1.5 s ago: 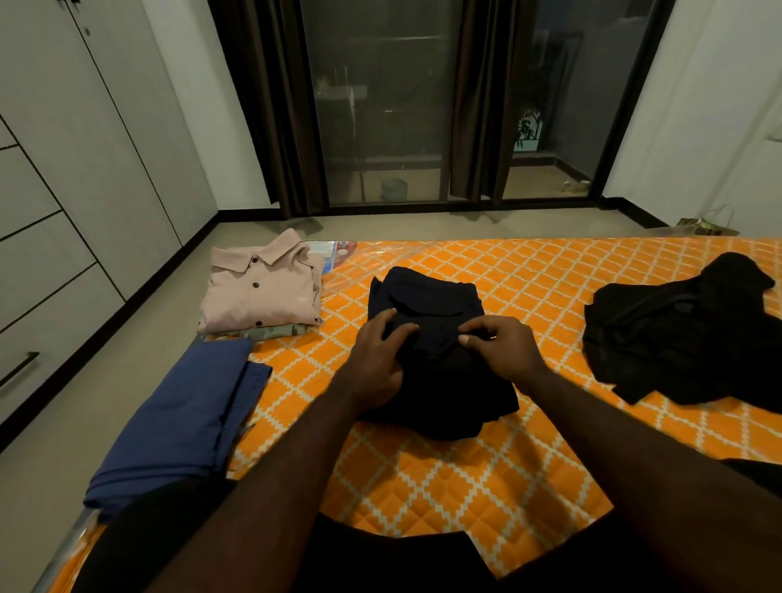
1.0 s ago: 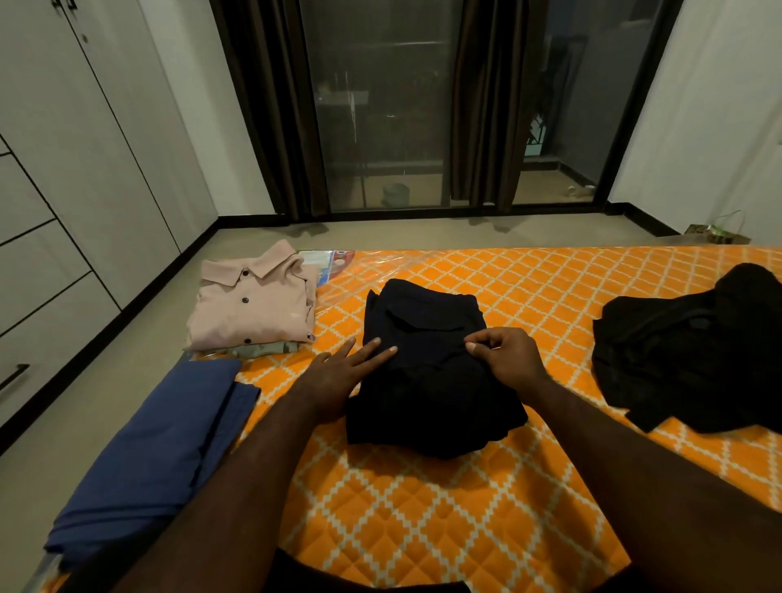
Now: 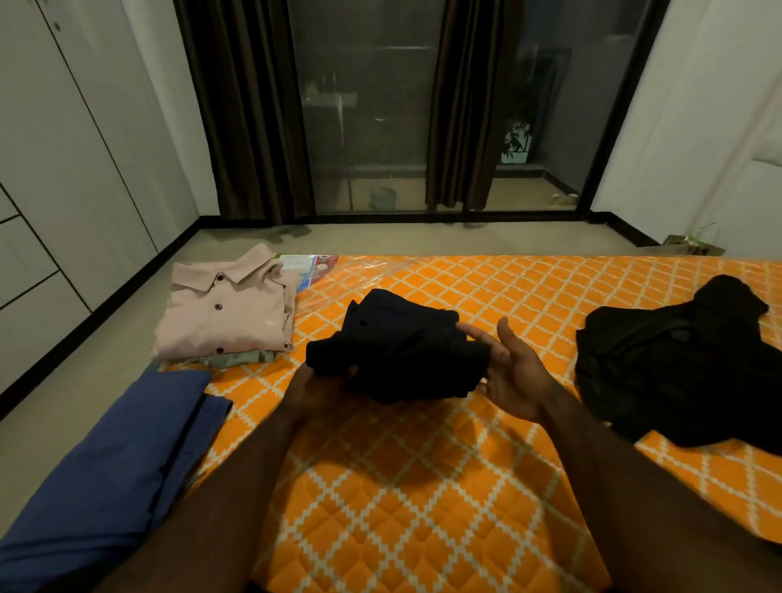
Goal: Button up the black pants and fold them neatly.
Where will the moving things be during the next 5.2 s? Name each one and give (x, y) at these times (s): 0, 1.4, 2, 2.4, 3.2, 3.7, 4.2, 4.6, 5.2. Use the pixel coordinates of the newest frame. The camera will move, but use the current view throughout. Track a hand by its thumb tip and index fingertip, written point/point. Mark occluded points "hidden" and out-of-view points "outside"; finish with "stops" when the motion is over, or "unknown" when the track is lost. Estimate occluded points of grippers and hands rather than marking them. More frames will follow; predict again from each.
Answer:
folded dark navy pants: (401, 348) (402, 430) (392, 429) (389, 433) (377, 426) (381, 413) (392, 412) (380, 418) (395, 429)
left hand: (359, 361)/(359, 353) (371, 324)/(363, 346) (384, 380)/(374, 328) (379, 354)/(381, 328) (426, 353)/(444, 327) (359, 343)/(335, 386) (360, 338)/(365, 358) (321, 334)/(311, 365) (379, 472)/(374, 345)
right hand: (491, 321)/(456, 331) (433, 398)/(428, 365) (429, 384)/(438, 377) (394, 365)/(379, 370) (396, 354)/(370, 344) (402, 365)/(381, 368) (428, 355)/(414, 355) (423, 378)/(410, 365) (414, 433)/(392, 352)

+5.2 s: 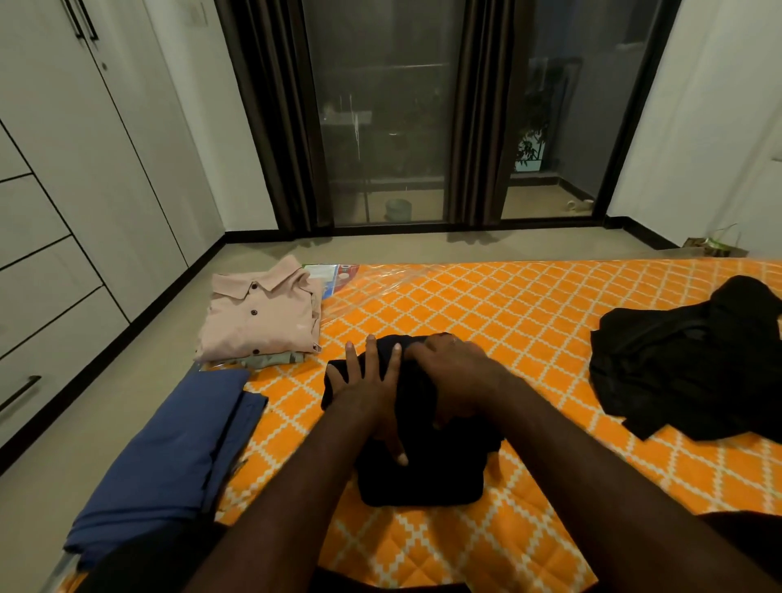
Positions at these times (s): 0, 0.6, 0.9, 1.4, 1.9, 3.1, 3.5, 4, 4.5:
folded dark navy pants: (418, 419) (409, 416) (408, 400) (408, 373) (409, 375) (410, 388) (411, 390) (299, 359) (202, 419)
left hand: (404, 458)/(396, 344) (396, 471)/(391, 356) (392, 445)/(395, 352) (406, 399)/(399, 357) (407, 436)/(399, 381) (407, 368)/(398, 380) (399, 379)/(396, 381) (279, 318)/(285, 336) (180, 352)/(161, 385)
right hand: (436, 422)/(413, 350) (414, 456)/(404, 370) (416, 417)/(406, 372) (415, 415)/(410, 355) (411, 432)/(417, 393) (410, 345)/(420, 363) (419, 351)/(408, 368) (354, 320)/(325, 326) (214, 377)/(255, 379)

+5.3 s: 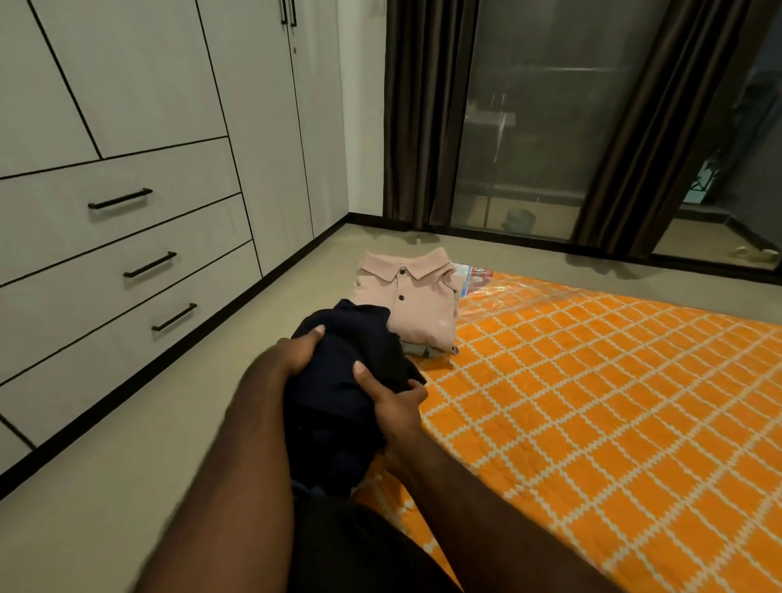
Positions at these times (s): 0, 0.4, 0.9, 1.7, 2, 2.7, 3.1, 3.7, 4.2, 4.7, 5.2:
left hand: (323, 327)/(297, 351) (309, 299)/(273, 321) (404, 277)/(366, 289) (657, 478)/(628, 450) (658, 460)/(631, 437) (547, 412)/(569, 396) (565, 452)/(564, 442) (568, 416)/(550, 421) (585, 407)/(573, 408) (588, 421)/(584, 421) (572, 432)/(577, 443)
right hand: (352, 361)/(399, 374) (372, 340)/(415, 361) (470, 325)/(494, 343) (750, 512)/outside (780, 502)/outside (584, 443)/(571, 397) (593, 490)/(589, 462) (646, 461)/(615, 445) (610, 441)/(592, 433) (605, 450)/(589, 443) (596, 443)/(583, 442)

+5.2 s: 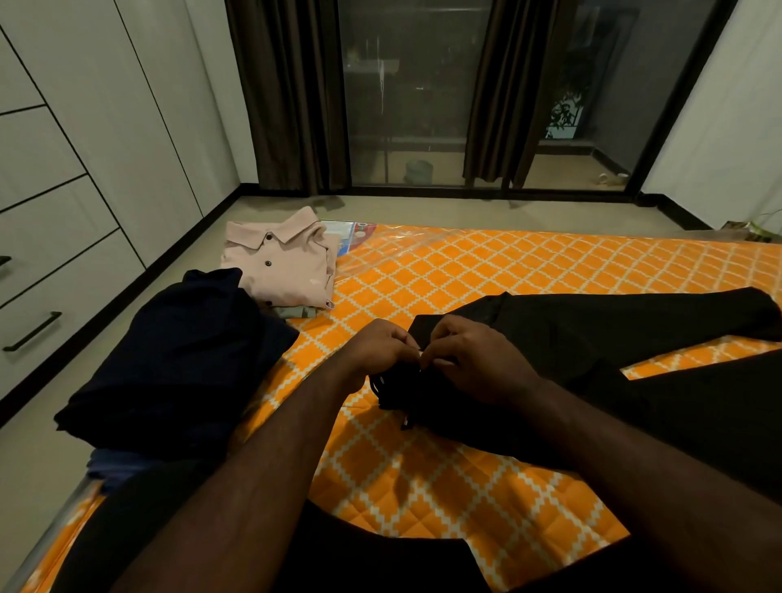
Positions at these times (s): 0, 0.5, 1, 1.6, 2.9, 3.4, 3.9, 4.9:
left hand: (416, 355)/(419, 364) (423, 357)/(419, 362) (426, 349)/(426, 351) (418, 373)/(428, 352) (410, 365)/(423, 361) stops
right hand: (429, 360)/(420, 361) (435, 356)/(434, 347) (443, 348)/(439, 339) (469, 338)/(459, 331) (426, 378)/(424, 377) (426, 378)/(417, 371) (429, 374)/(422, 372) (470, 371)/(458, 357)

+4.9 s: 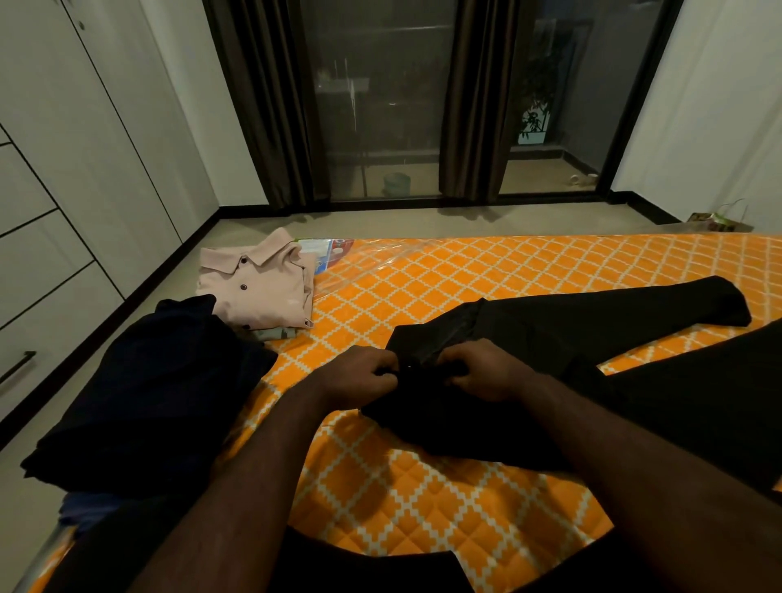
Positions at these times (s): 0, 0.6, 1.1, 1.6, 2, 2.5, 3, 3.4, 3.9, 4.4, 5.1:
left hand: (392, 379)/(390, 387) (401, 372)/(403, 374) (394, 369)/(393, 382) (399, 360)/(397, 369) (405, 358)/(404, 365) (410, 359)/(409, 363) (416, 362)/(415, 367) (414, 369)/(415, 373) (409, 365)/(413, 369) (408, 363)/(416, 368) (407, 360)/(398, 368)
right hand: (449, 380)/(437, 367) (450, 372)/(427, 374) (443, 380)/(424, 388) (438, 377)/(427, 378) (438, 382)/(415, 378) (429, 374)/(414, 368) (428, 375)/(429, 366) (431, 374)/(433, 367) (428, 373)/(415, 346) (429, 374)/(425, 345) (453, 350)/(457, 346)

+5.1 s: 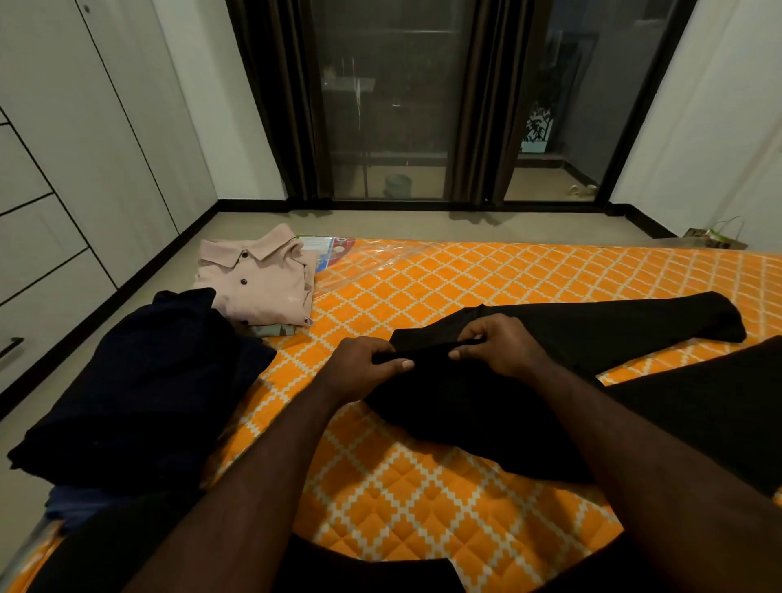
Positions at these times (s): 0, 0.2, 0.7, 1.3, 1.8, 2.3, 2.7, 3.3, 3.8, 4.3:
left hand: (408, 363)/(398, 371) (400, 364)/(399, 341) (415, 413)/(417, 387) (409, 386)/(396, 340) (416, 389)/(397, 342) (444, 428)/(443, 431) (442, 416)/(441, 386) (448, 411)/(442, 393) (454, 416)/(436, 398) (460, 421)/(450, 401)
right hand: (454, 355)/(459, 351) (465, 354)/(469, 354) (491, 347)/(499, 349) (428, 387)/(418, 370) (441, 397)/(455, 389) (447, 431)/(452, 409) (451, 415)/(452, 401) (445, 394)/(446, 394) (459, 396)/(453, 393) (460, 363)/(461, 360)

